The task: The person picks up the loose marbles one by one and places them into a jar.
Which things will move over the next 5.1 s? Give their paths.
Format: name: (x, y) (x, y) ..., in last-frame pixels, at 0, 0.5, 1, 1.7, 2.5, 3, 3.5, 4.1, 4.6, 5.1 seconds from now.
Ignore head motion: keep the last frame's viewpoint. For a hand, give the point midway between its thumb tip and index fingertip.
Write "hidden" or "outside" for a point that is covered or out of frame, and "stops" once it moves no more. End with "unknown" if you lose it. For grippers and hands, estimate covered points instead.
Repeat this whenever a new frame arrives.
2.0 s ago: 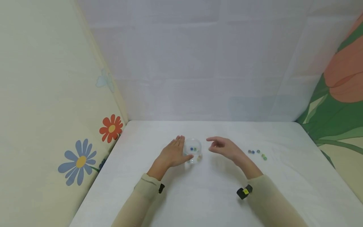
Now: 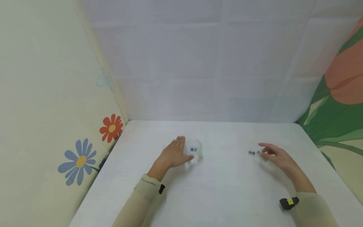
green glass marble: (266, 159) (266, 159) (266, 159) (266, 159) (266, 159) (267, 158) (266, 156) (262, 154) (255, 152) (245, 150)
right hand: (253, 148) (258, 153) (261, 157) (260, 158) (261, 159) (262, 158) (261, 156) (256, 154) (248, 153) (238, 151)

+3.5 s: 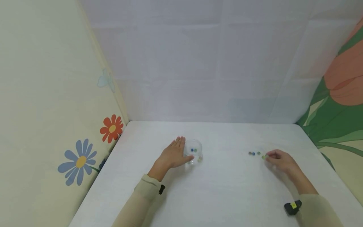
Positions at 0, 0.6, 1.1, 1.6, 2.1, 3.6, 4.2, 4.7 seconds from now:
green glass marble: (266, 156) (262, 154) (255, 153) (245, 151) (237, 149) (206, 145) (197, 144) (195, 144)
right hand: (261, 157) (256, 155) (248, 154) (238, 152) (230, 150) (199, 146) (191, 146) (189, 145)

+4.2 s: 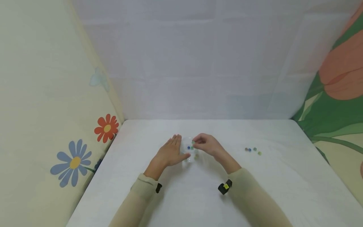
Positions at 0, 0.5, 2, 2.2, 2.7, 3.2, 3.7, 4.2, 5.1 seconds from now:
green glass marble: (193, 143) (191, 142) (194, 160) stops
right hand: (187, 144) (185, 143) (212, 141) (217, 141) (235, 144) (251, 147) (255, 150) (255, 153) (256, 154)

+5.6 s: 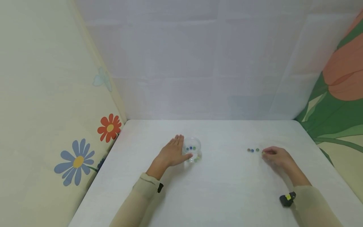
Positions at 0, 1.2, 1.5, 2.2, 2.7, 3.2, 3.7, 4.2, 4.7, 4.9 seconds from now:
yellow glass marble: (263, 153) (251, 150) (246, 150) (231, 147) (220, 147) (207, 144) (199, 144) (197, 143) hidden hidden
right hand: (258, 153) (244, 151) (239, 151) (224, 148) (213, 148) (201, 145) (192, 145) stops

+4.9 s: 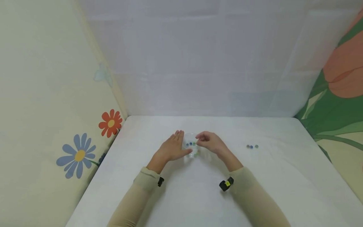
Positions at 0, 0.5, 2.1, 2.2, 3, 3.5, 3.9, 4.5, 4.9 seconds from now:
right hand: (191, 140) (200, 141) (238, 143) (240, 143) (250, 143) (251, 144) (251, 144) stops

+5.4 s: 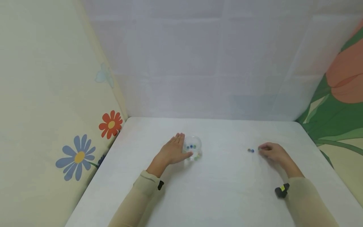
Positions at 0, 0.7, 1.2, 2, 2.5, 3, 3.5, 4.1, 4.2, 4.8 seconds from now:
teal glass marble: (259, 149) (257, 150) (252, 148) (243, 148) (236, 147) (224, 144) (211, 143) (199, 142) (197, 142) hidden
right hand: (255, 150) (250, 150) (245, 150) (236, 149) (229, 147) (218, 146) (205, 144) (193, 143) (191, 144) (189, 144)

